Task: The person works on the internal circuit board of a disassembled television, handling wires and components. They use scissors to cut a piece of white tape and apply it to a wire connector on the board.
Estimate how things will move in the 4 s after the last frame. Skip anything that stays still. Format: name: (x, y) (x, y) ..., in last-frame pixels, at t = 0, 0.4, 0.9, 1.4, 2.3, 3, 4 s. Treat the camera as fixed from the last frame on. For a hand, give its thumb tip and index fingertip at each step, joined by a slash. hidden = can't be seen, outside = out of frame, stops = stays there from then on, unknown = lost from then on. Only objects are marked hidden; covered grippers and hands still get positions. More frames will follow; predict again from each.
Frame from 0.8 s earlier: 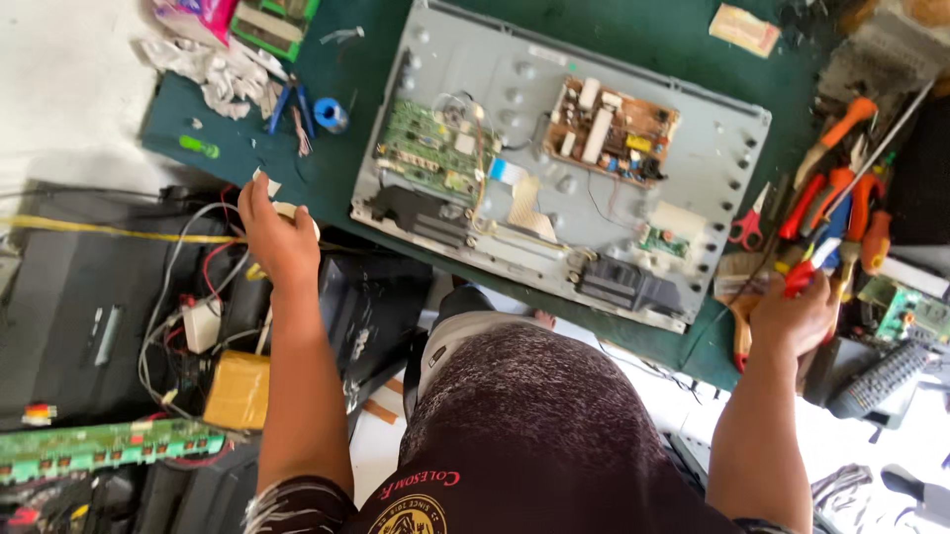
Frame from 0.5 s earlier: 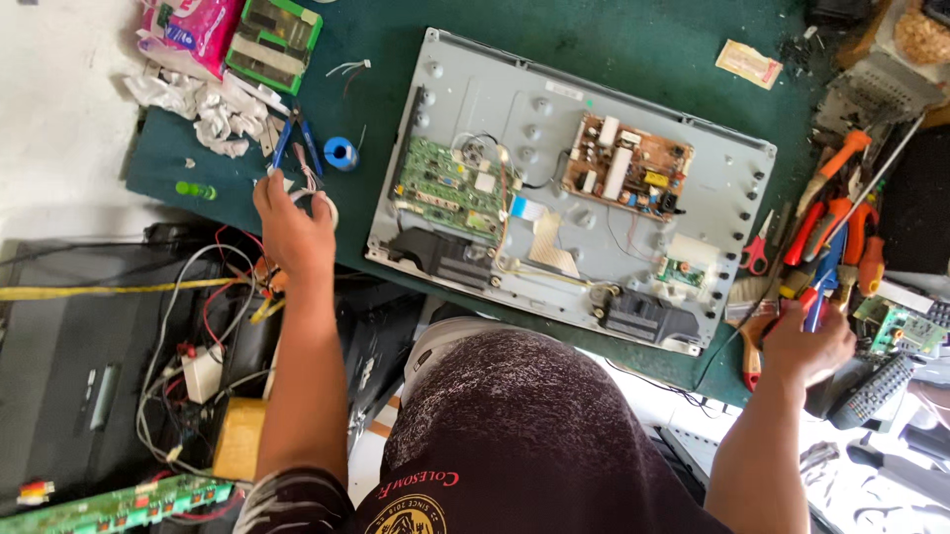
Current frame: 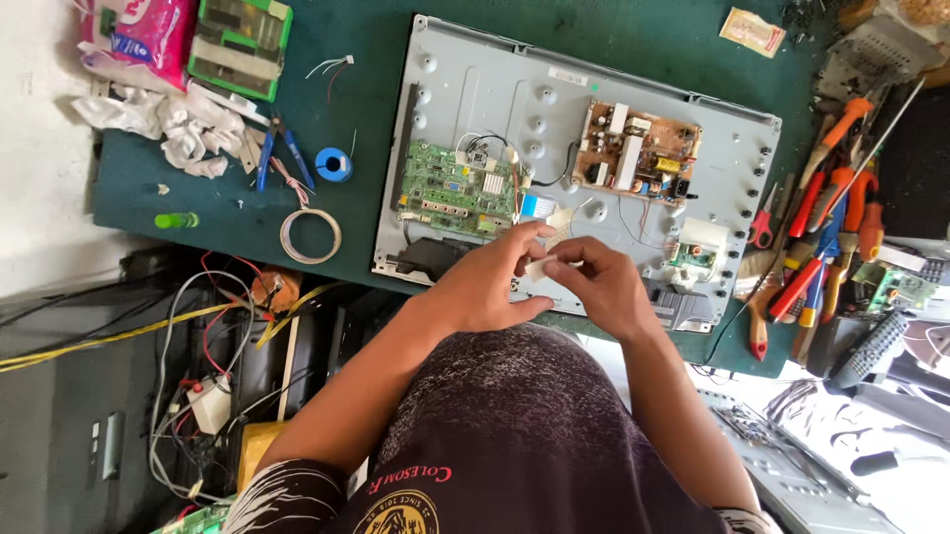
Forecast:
piece of white tape: (539, 267) (562, 237) (550, 203) (521, 181) (520, 179) stops
left hand: (546, 301)/(544, 227) (521, 252)/(520, 204) (523, 171)/(509, 170) (508, 186)/(504, 172) (513, 186)/(509, 172) (512, 186)/(509, 172) (505, 176)/(503, 173)
right hand: (546, 270)/(551, 258) (565, 239)/(571, 237) (558, 195)/(567, 200) (528, 178)/(538, 184) (523, 177)/(534, 183) stops

